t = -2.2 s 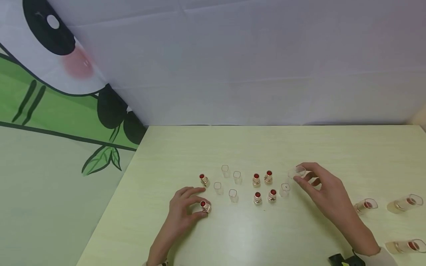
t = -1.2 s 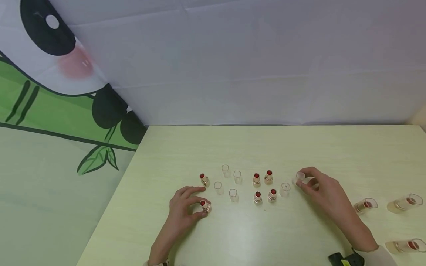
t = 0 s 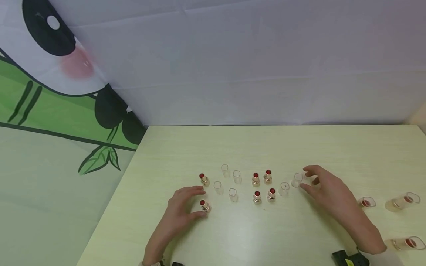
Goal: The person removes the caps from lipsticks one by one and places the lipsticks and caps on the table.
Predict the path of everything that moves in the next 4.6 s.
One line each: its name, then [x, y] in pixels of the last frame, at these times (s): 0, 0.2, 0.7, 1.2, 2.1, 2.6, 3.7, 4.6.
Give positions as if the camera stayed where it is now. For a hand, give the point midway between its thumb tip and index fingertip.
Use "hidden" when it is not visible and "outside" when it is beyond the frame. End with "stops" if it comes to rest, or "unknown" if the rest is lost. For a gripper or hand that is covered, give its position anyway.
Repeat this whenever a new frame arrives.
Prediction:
red lipstick in gold tube: [363, 203] [363, 203] [363, 203] [363, 203] [363, 203] [366, 203] [349, 192] [341, 193]
clear lipstick cap: [368, 202] [368, 202] [368, 202] [368, 202] [368, 202] [372, 199] [352, 188] [342, 184]
left hand: [200, 203] [198, 199] [202, 180] [237, 180] [295, 197] [308, 209] [323, 199] [318, 193]
right hand: [295, 177] [299, 175] [316, 162] [335, 164] [353, 180] [353, 198] [330, 190] [320, 186]

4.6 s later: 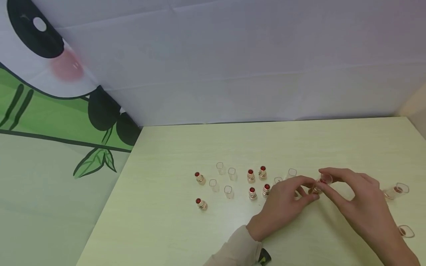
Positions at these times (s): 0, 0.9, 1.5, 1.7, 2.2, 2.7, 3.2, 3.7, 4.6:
red lipstick in gold tube: [316, 188] [288, 186] [279, 185] [279, 185] [281, 180] [284, 173] [287, 166] [289, 160] [291, 150]
clear lipstick cap: [325, 180] [301, 182] [294, 180] [294, 180] [296, 172] [304, 163] [316, 150] [307, 148] [304, 155]
left hand: [311, 189] [282, 190] [273, 189] [273, 190] [275, 184] [278, 178] [279, 172] [281, 166] [284, 156]
right hand: [312, 182] [289, 183] [283, 182] [283, 182] [286, 175] [294, 165] [312, 146] [301, 151] [294, 158]

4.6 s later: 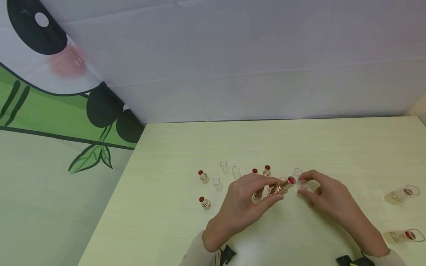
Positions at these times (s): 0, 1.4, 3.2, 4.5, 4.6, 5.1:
red lipstick in gold tube: [284, 185] [260, 205] [244, 208] stops
red lipstick in gold tube: [397, 196] [397, 196] [397, 196] [361, 176] [358, 175] [340, 187]
clear lipstick cap: [410, 191] [410, 191] [410, 191] [373, 169] [370, 168] [351, 182]
left hand: [275, 191] [255, 208] [239, 210] [237, 200] stops
right hand: [292, 186] [313, 176] [394, 173] [359, 164] [355, 164] [338, 180]

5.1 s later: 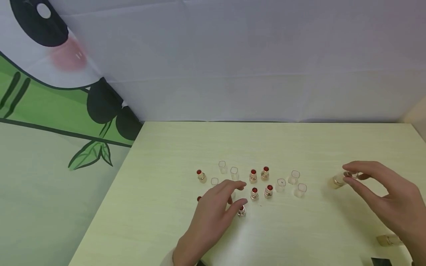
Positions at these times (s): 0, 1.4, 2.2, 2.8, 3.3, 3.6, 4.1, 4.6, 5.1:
red lipstick in gold tube: [339, 181] [281, 208] [274, 202] [276, 194] [277, 192] [277, 192] [281, 195] [283, 196] [284, 198]
clear lipstick cap: [351, 175] [295, 206] [288, 201] [289, 190] [291, 188] [295, 188] [318, 174] [324, 162] [318, 172]
left hand: [241, 194] [265, 206] [271, 205] [273, 196] [273, 195] [273, 196] [276, 198] [278, 200] [279, 202]
right hand: [337, 174] [285, 209] [279, 204] [275, 192] [276, 190] [280, 191] [304, 174] [310, 163] [307, 171]

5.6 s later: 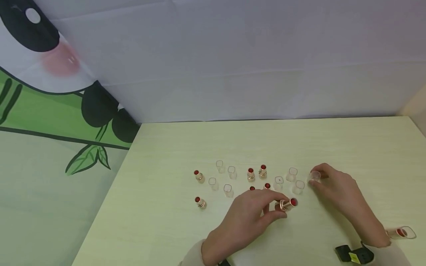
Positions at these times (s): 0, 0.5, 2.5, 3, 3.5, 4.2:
clear lipstick cap: [313, 177] [314, 178] [320, 162] stops
red lipstick in gold tube: [395, 233] [395, 233] [395, 233] [403, 202] [399, 188] [386, 152]
clear lipstick cap: [407, 233] [407, 233] [407, 233] [412, 206] [405, 194] [383, 163]
left hand: [281, 208] [285, 213] [279, 208] [280, 205] [282, 203] [281, 195]

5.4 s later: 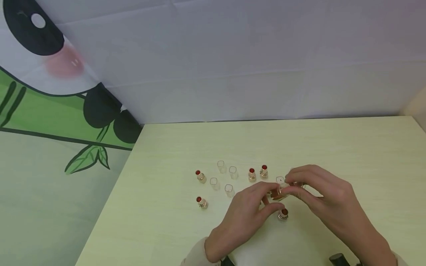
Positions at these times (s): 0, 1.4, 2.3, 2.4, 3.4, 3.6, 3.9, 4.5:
red lipstick in gold tube: [279, 193] [273, 187] [279, 185] [279, 185] [275, 184] [274, 183] [267, 179] [227, 163]
clear lipstick cap: [295, 186] [286, 178] [318, 172] [320, 176] [316, 207] stops
left hand: [276, 196] [271, 191] [273, 193] [273, 192] [272, 191] [271, 190] [263, 185] [225, 168]
right hand: [279, 190] [274, 183] [305, 173] [305, 177] [305, 208] [305, 209] [304, 210] [306, 204]

